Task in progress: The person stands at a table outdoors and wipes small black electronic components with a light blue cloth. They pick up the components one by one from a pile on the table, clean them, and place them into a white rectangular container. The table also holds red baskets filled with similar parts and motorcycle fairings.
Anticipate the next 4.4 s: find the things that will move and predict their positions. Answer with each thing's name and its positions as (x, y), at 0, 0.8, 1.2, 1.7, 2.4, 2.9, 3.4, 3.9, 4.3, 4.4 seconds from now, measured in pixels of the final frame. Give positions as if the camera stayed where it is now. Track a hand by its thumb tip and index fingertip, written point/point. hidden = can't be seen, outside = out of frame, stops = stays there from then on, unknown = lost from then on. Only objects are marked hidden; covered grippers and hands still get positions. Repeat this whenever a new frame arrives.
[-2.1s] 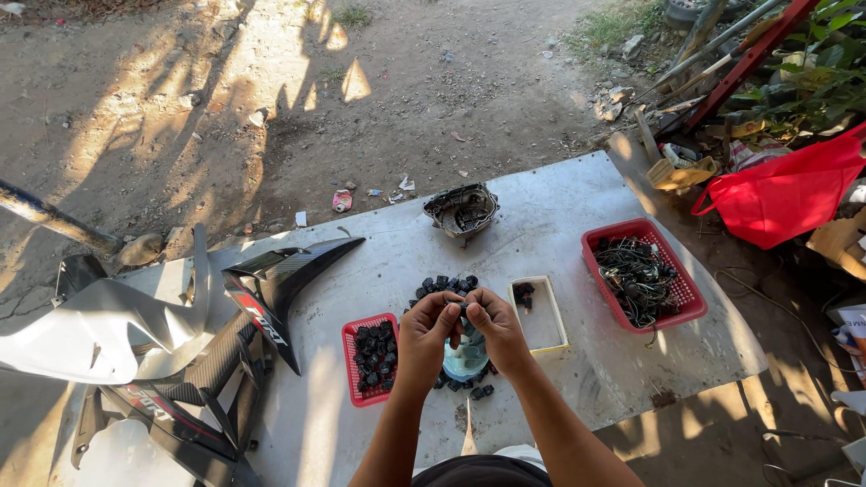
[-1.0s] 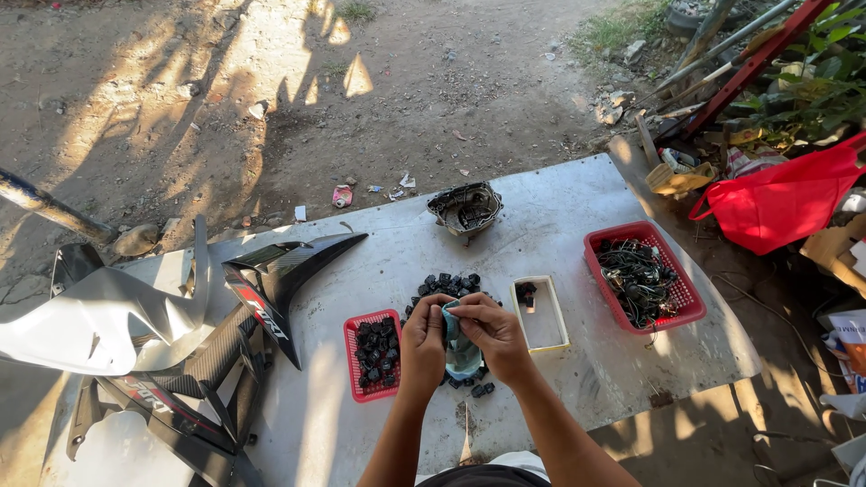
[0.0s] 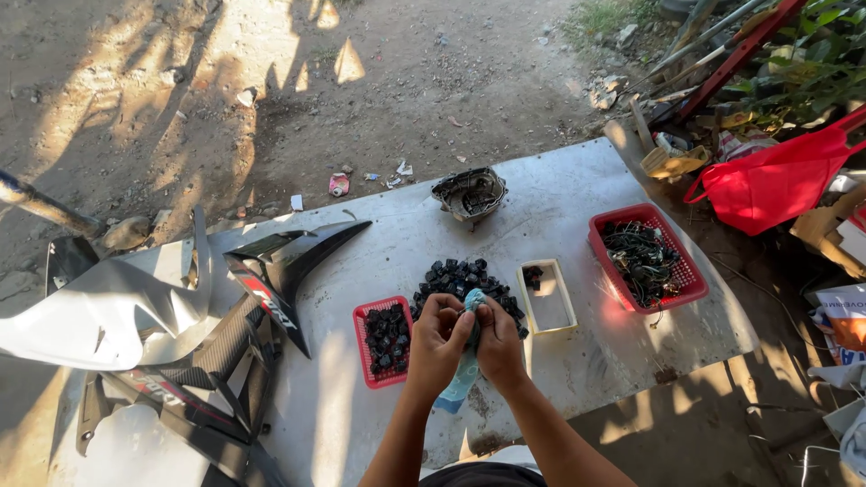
light blue cloth: (464, 360) (461, 361) (502, 346) (545, 276) (546, 263) (536, 271) (531, 280) (522, 284) stops
small black electronic component: hidden (458, 316) (496, 288) (538, 236) (538, 234) (530, 237) hidden hidden hidden hidden
left hand: (468, 313)/(462, 311) (451, 310)/(459, 305) (491, 292)/(492, 286) (538, 240)/(536, 227) (540, 236)/(535, 228) (533, 238)/(527, 231) (511, 255)/(513, 256) (496, 254)/(489, 255) (496, 262)/(487, 263) (495, 261)/(487, 264)
right hand: (482, 303)/(464, 316) (465, 320)/(455, 319) (504, 288)/(500, 318) (546, 247)/(542, 241) (540, 239)/(540, 236) (535, 241)/(532, 239) (524, 252)/(520, 256) (504, 257)/(502, 258) (501, 263)/(499, 262) (500, 264)/(498, 264)

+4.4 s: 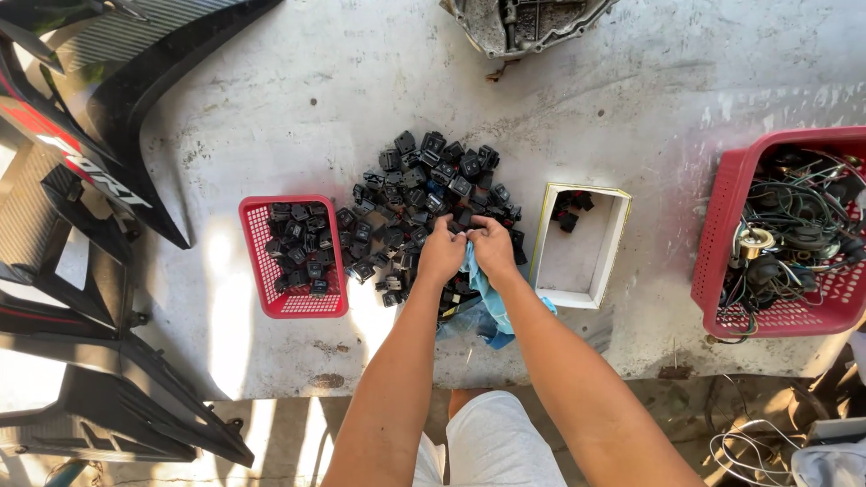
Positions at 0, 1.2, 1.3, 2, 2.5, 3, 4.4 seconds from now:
light blue cloth: (486, 298) (510, 415) (492, 458) outside outside outside outside
small black electronic component: (457, 226) hidden hidden hidden outside hidden hidden
left hand: (460, 235)/(449, 219) (447, 312)/(452, 293) (447, 354)/(449, 326) outside unknown
right hand: (470, 232)/(472, 218) (498, 299)/(501, 283) (492, 356)/(491, 325) outside unknown

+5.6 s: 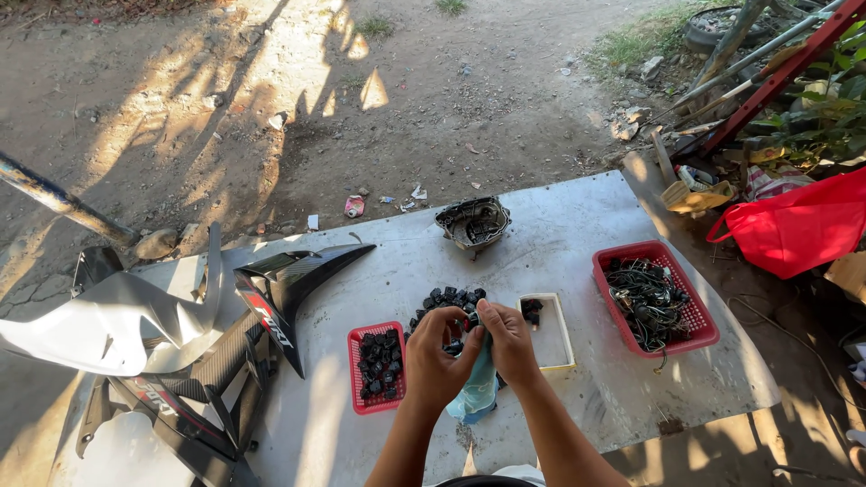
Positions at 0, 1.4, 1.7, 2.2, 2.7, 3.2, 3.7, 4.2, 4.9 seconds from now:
light blue cloth: (478, 379) (481, 381) (481, 382) (503, 384) (530, 379) (497, 369) (453, 363) (454, 372) (472, 392)
small black electronic component: (472, 319) (476, 324) (476, 327) (487, 323) (507, 323) (477, 313) hidden hidden hidden
left hand: (479, 332)/(464, 318) (478, 334)/(478, 313) (480, 335)/(482, 315) (489, 330)/(488, 312) (508, 332)/(512, 312) (484, 323)/(478, 311) (445, 322)/(447, 331) (447, 322)/(449, 338) (455, 332)/(454, 351)
right hand: (484, 305)/(490, 334) (491, 313)/(488, 335) (494, 309)/(493, 333) (498, 307)/(497, 337) (515, 317)/(509, 324) (488, 309)/(486, 320) (456, 308)/(448, 314) (456, 308)/(457, 329) (464, 311)/(466, 337)

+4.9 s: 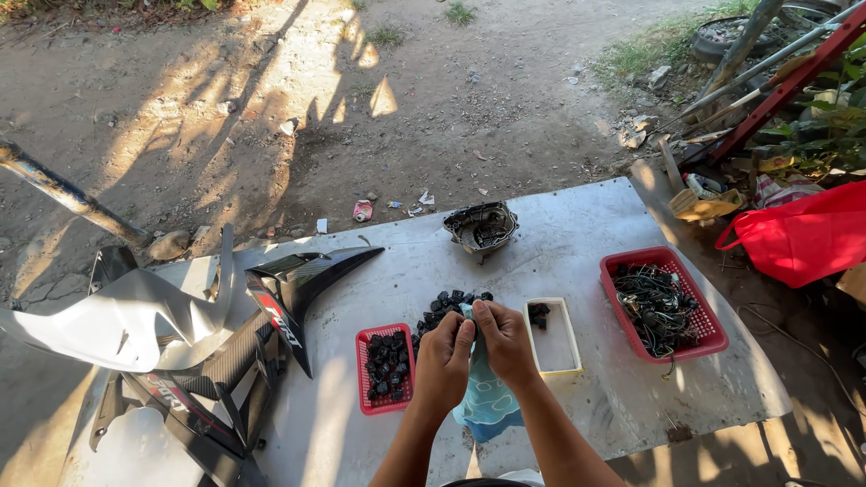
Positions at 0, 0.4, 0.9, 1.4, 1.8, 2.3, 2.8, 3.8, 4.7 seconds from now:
light blue cloth: (484, 386) (475, 384) (486, 389) (479, 392) (471, 392) (485, 372) (479, 365) (473, 382) (475, 357)
left hand: (469, 326)/(467, 345) (465, 325)/(465, 345) (470, 332)/(470, 353) (472, 338)/(468, 359) (461, 324)/(458, 346) (475, 332)/(462, 356) (475, 333)/(479, 334) (473, 330)/(457, 350) (426, 305)/(431, 310)
right hand: (477, 306)/(479, 332) (474, 321)/(470, 329) (478, 319)/(477, 341) (477, 321)/(478, 342) (474, 324)/(462, 326) (495, 306)/(487, 309) (476, 320)/(453, 314) (470, 310)/(474, 345) (479, 299)/(474, 318)

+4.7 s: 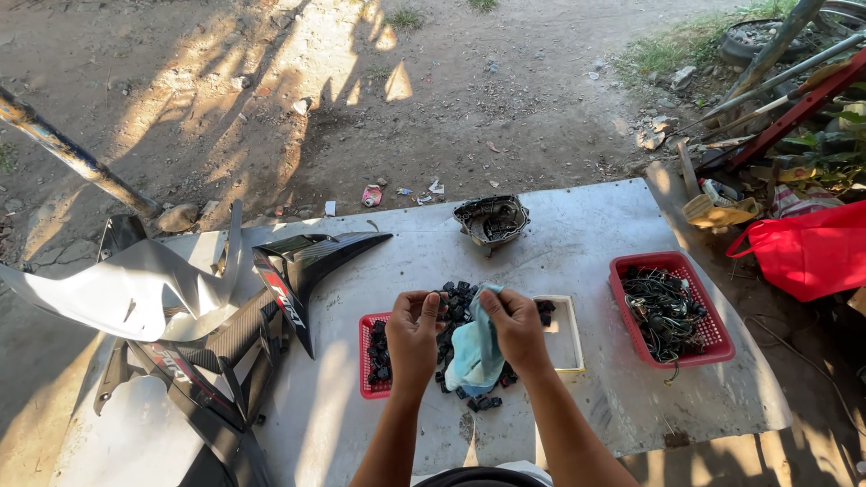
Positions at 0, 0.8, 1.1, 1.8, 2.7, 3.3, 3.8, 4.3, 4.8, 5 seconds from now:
light blue cloth: (476, 349) (468, 346) (460, 361) (461, 354) (488, 355) (544, 343) (550, 347) (539, 343) (528, 337) (528, 335)
left hand: (431, 294)/(436, 299) (452, 300)/(462, 305) (451, 318)/(453, 314) (442, 307)/(445, 319) (476, 301)/(479, 320) (528, 298)/(525, 320) (534, 298)/(532, 320) (523, 300)/(524, 322) (515, 289)/(517, 312) (518, 291)/(520, 310)
right hand: (485, 292)/(478, 310) (469, 306)/(452, 311) (463, 319)/(457, 327) (462, 317)/(449, 319) (493, 313)/(477, 309) (538, 309)/(535, 318) (542, 310)/(533, 316) (534, 310)/(527, 316) (528, 307)/(515, 294) (531, 304)/(519, 300)

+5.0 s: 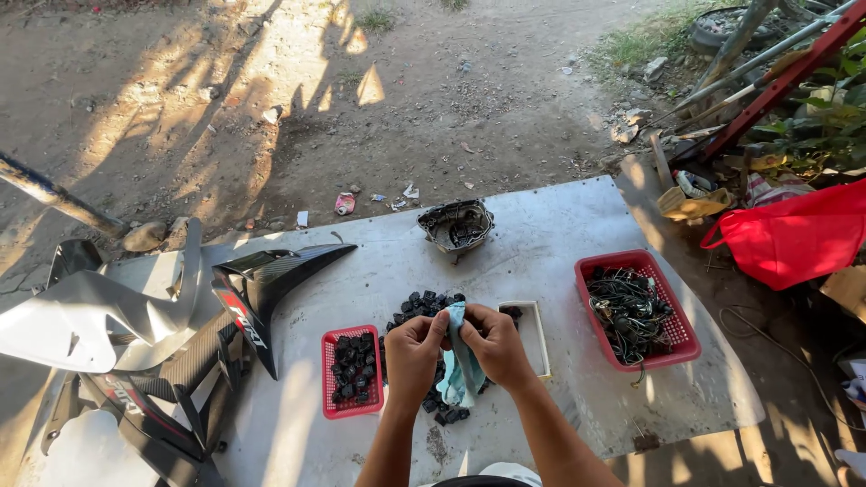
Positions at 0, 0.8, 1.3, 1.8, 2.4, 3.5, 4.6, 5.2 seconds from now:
light blue cloth: (459, 360) (462, 378) (445, 392) (406, 386) (388, 396) (405, 387) (424, 383) (420, 379)
left hand: (443, 316)/(449, 334) (441, 338)/(449, 364) (421, 342)/(426, 371) (391, 345)/(386, 373) (372, 348)/(366, 380) (385, 334)/(393, 343) (415, 343)/(417, 327) (409, 334)/(408, 320)
right hand: (461, 327)/(450, 323) (455, 346)/(449, 341) (439, 342)/(441, 353) (411, 347)/(414, 360) (396, 351)/(401, 362) (409, 341)/(406, 339) (427, 334)/(423, 325) (425, 331)/(420, 331)

